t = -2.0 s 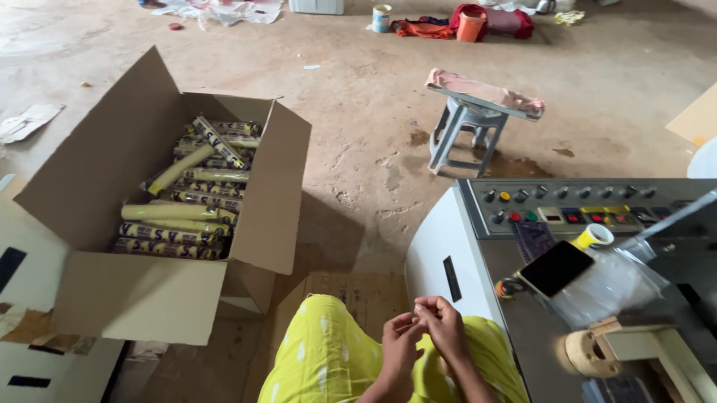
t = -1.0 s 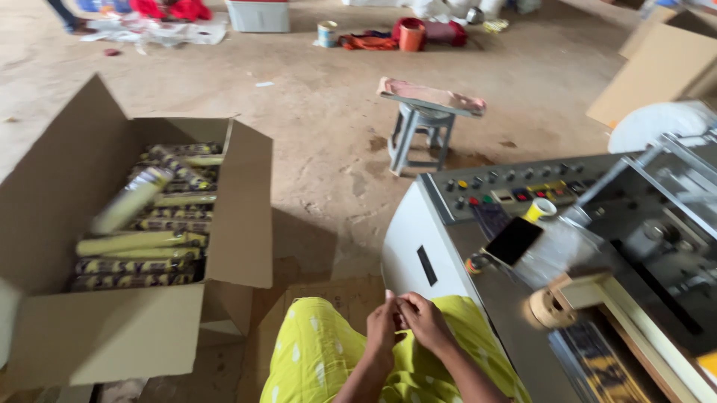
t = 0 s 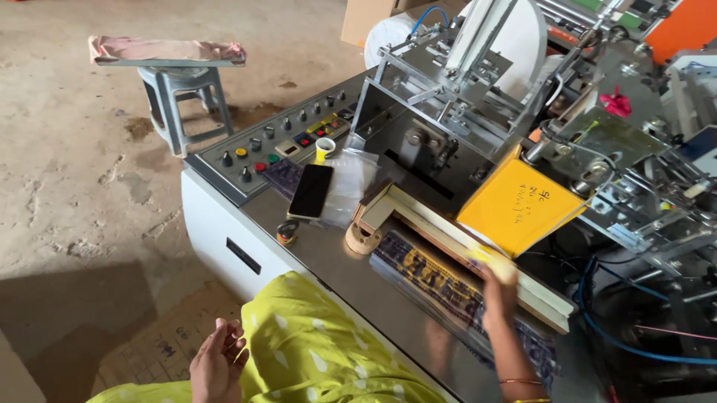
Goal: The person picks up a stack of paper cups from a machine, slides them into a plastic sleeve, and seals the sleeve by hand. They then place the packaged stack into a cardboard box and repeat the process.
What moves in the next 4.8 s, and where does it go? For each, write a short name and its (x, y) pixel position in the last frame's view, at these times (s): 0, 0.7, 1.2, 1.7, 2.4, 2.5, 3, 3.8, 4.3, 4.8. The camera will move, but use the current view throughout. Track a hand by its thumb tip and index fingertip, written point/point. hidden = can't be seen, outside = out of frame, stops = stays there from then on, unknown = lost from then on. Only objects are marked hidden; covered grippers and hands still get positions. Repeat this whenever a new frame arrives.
yellow paper cup stack: (494, 263) (396, 205) stops
printed clear plastic sleeve: hidden (456, 304) (341, 283) (327, 292) (309, 299) (312, 298) (312, 310) (312, 308) (315, 302) (327, 308)
left hand: (217, 324)/(234, 326) (220, 318)/(236, 323) (232, 315)/(248, 318) (241, 320)/(247, 315) (246, 319)/(248, 324) (244, 317)/(249, 326) (258, 320)/(259, 319) (273, 317)/(253, 341) (266, 321)/(253, 336) (280, 330)/(281, 318)
right hand: (482, 267)/(503, 264) (408, 270)/(414, 270) (286, 321)/(293, 311) (278, 348)/(277, 316) (285, 346)/(277, 322) (285, 346)/(277, 323) (279, 338)/(277, 324) (279, 322)/(284, 312) (294, 306)/(299, 312) (303, 310)/(303, 324)

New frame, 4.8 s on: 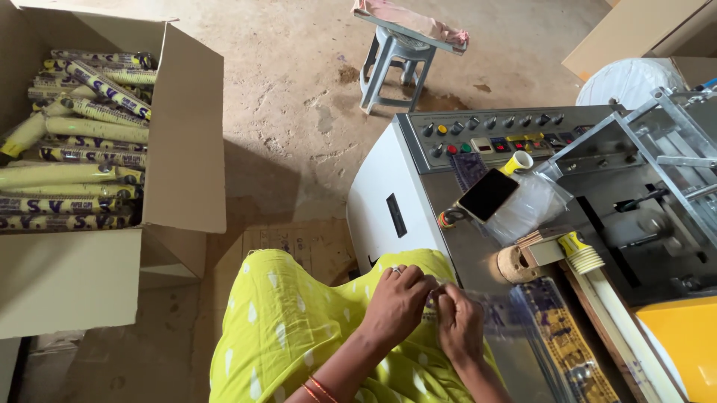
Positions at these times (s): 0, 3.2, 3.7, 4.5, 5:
printed clear plastic sleeve: (476, 305) hidden hidden (356, 276) (362, 275)
pile of printed plastic sleeves: (562, 345) (562, 345) (562, 345) (562, 345) (590, 386)
right hand: (449, 291)/(441, 302) (652, 384)/(636, 370) (615, 342)/(625, 346) (488, 308)/(496, 295) (549, 387)/(594, 346)

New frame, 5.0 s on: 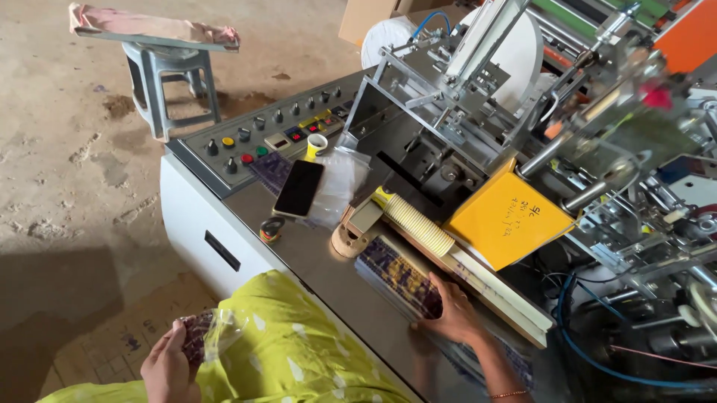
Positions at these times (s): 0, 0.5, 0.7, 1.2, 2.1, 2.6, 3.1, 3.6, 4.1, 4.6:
right hand: (414, 327)/(431, 273) (420, 337)/(434, 278) (423, 338)/(437, 279) (458, 368)/(468, 301) (476, 389)/(485, 318) (479, 379)/(480, 327) (484, 392)/(485, 326) (448, 329)/(461, 290) (471, 331)/(480, 308) (477, 364)/(491, 322)

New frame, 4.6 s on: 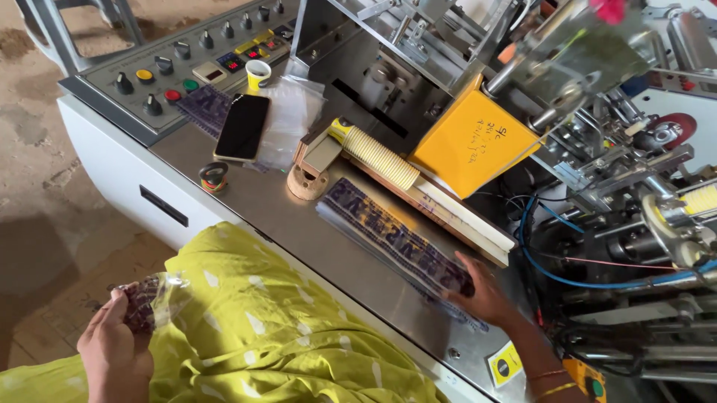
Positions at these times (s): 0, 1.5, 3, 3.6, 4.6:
right hand: (447, 292)/(460, 252) (467, 298)/(481, 271) (444, 277)/(453, 250) (403, 280)/(418, 219) (371, 259)/(385, 201)

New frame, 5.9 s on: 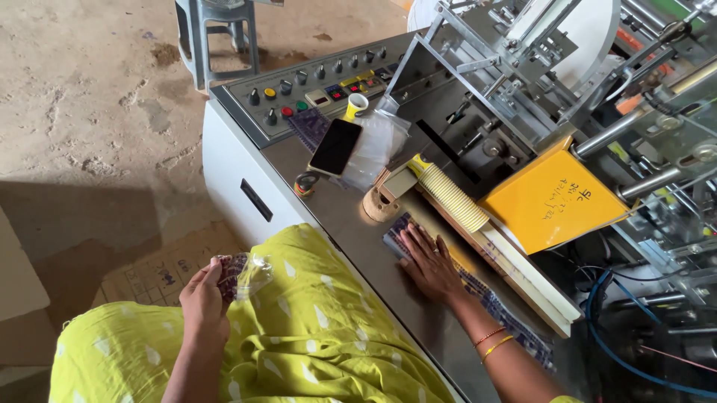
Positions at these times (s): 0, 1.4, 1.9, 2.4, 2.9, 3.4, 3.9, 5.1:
right hand: (403, 262)/(404, 231) (411, 256)/(416, 242) (412, 256)/(424, 232) (413, 256)/(419, 237) (412, 257)/(417, 240) (410, 255)/(417, 238) (411, 256)/(417, 239) outside

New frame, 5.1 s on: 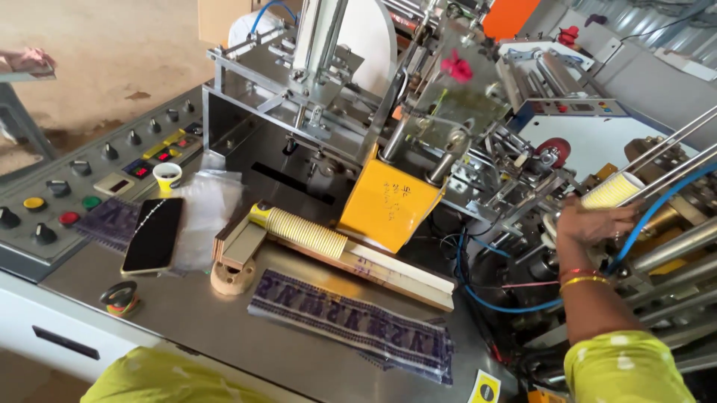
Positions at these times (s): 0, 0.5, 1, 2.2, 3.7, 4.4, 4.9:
yellow paper cup stack: (299, 231) (299, 231) (299, 231) (319, 241) (304, 236) outside outside
third yellow paper cup stack: (611, 193) (531, 228) (455, 261) (362, 258) hidden hidden hidden

